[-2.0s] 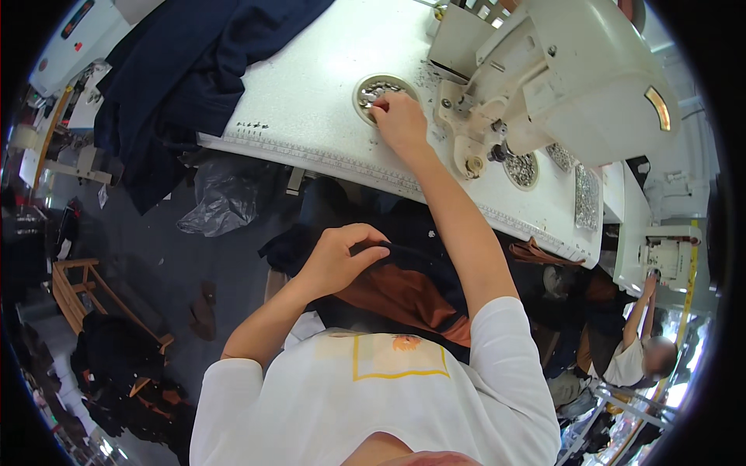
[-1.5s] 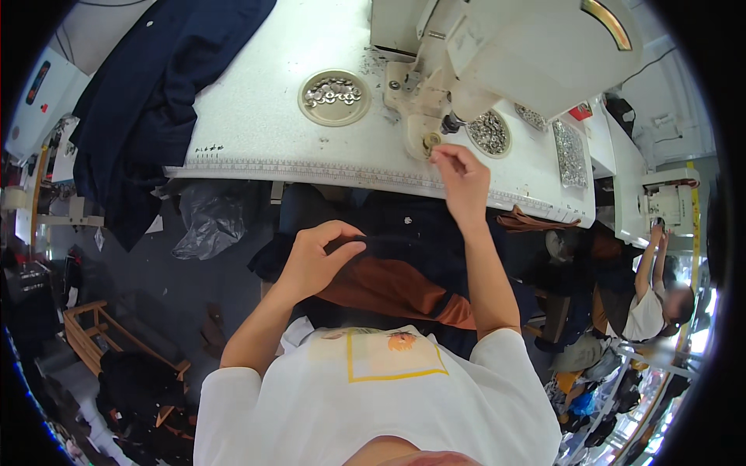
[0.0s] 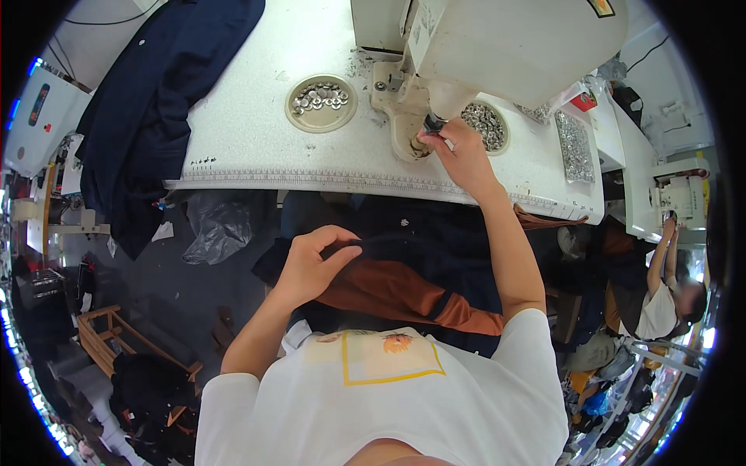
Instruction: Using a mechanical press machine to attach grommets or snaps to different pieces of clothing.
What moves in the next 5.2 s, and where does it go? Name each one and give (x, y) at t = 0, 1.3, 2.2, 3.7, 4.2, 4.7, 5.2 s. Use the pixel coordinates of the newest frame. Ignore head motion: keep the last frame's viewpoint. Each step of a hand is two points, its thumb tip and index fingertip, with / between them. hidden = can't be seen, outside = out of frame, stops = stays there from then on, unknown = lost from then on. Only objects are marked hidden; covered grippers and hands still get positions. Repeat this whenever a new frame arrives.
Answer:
navy jacket with rust-orange lining: (390, 277) (389, 282) (400, 274) (412, 233) (414, 234) (418, 229) (418, 229)
left hand: (354, 250)/(354, 242) (349, 249)/(351, 241) (392, 212)/(395, 204) (409, 137)/(403, 136) (412, 136)/(403, 135) (410, 141)/(404, 134) (407, 149)/(410, 130)
right hand: (426, 141)/(423, 134) (416, 124)/(433, 141) (412, 217)/(407, 211) (426, 140)/(424, 139) stops

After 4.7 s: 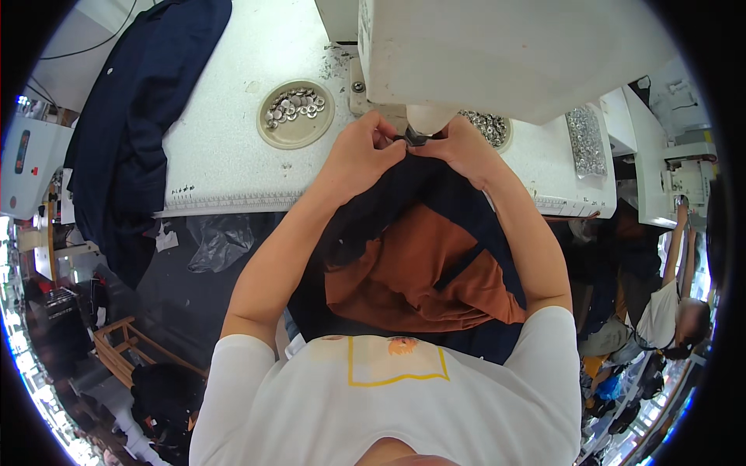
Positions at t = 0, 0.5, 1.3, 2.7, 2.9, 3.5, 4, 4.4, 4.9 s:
navy jacket with rust-orange lining: (410, 245) (411, 245) (409, 251) (409, 296) (411, 296) (405, 294) (404, 297) (400, 297) (392, 302)
small silver snap ring: hidden hidden hidden hidden hidden (445, 129) (413, 138) (411, 138) (418, 135)
left hand: (397, 148)/(390, 140) (393, 158)/(395, 136) (388, 164)/(387, 134) (333, 269)/(328, 259) (337, 269)/(331, 260) stops
right hand: (412, 146)/(409, 142) (411, 148)/(409, 139) (421, 156)/(415, 149) (500, 130)/(501, 124) (482, 115)/(480, 108) (452, 127)/(449, 123) (427, 134)/(418, 134) (421, 138)/(414, 136) (426, 136)/(422, 135)

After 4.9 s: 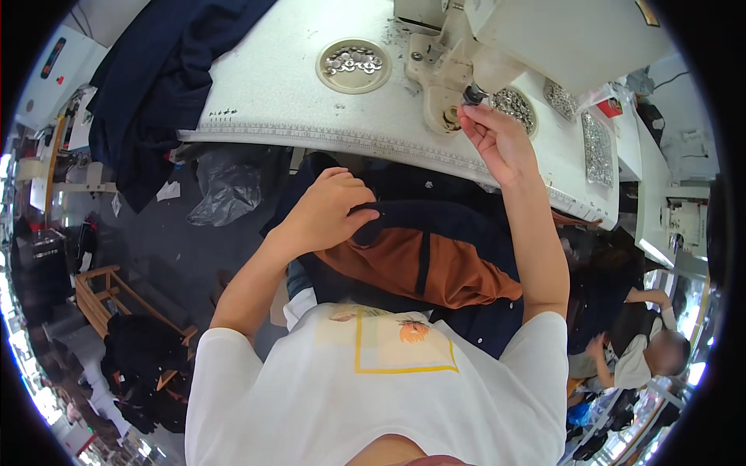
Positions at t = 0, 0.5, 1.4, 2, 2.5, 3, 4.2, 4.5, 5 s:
navy jacket with rust-orange lining: (417, 254) (418, 255) (420, 254) (420, 251) (419, 247) (418, 249) (421, 248) (427, 249) (432, 248)
right hand: (471, 108)/(467, 107) (474, 110)/(468, 107) (474, 113)/(467, 108) (473, 117)/(467, 108) (481, 110)/(475, 105) (481, 112)/(473, 106) (453, 98)/(459, 103) (450, 100)/(463, 117) (446, 103)/(455, 115)

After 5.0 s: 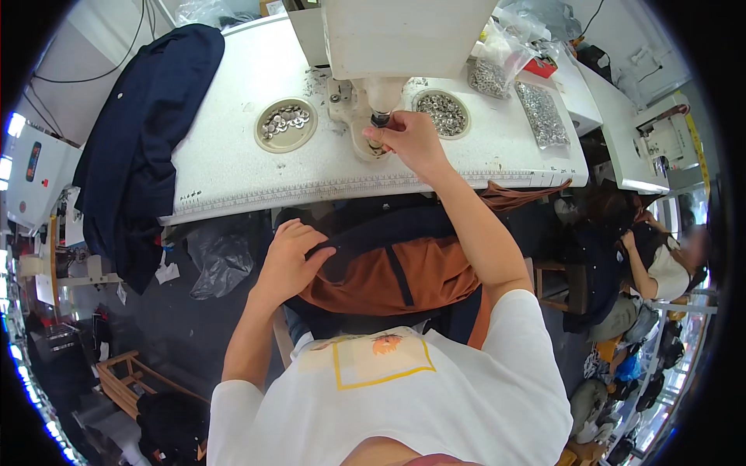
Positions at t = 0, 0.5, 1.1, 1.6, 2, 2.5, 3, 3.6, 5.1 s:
navy jacket with rust-orange lining: (396, 266) (398, 263) (385, 266) (382, 267) (375, 268) (371, 269) (373, 267) (386, 265) (386, 264)
silver snap cap: hidden hidden hidden hidden hidden (283, 125) (292, 150) (385, 136) (382, 136)
right hand: (369, 133)/(382, 140) (456, 121)/(454, 116) (414, 147)/(416, 145) (379, 166)/(375, 161) (297, 128)/(296, 126) (292, 124)/(291, 124) (300, 149)/(300, 147) (386, 139)/(394, 140) (383, 138)/(393, 139)

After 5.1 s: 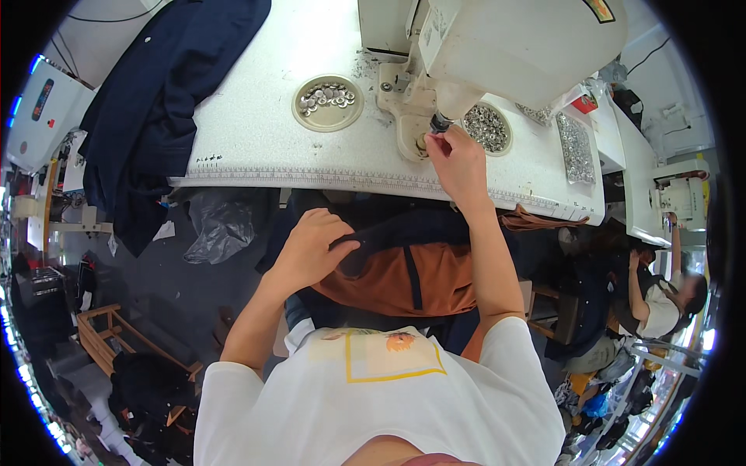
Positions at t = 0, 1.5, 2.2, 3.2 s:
navy jacket with rust-orange lining: (408, 268) (394, 280) (406, 277) (408, 231)
left hand: (353, 246)/(348, 236) (354, 243)/(344, 235) (402, 231)/(400, 223) (411, 139)/(403, 132)
right hand: (429, 139)/(438, 142) (431, 229)/(418, 228) (416, 238)/(418, 230) (425, 141)/(430, 138)

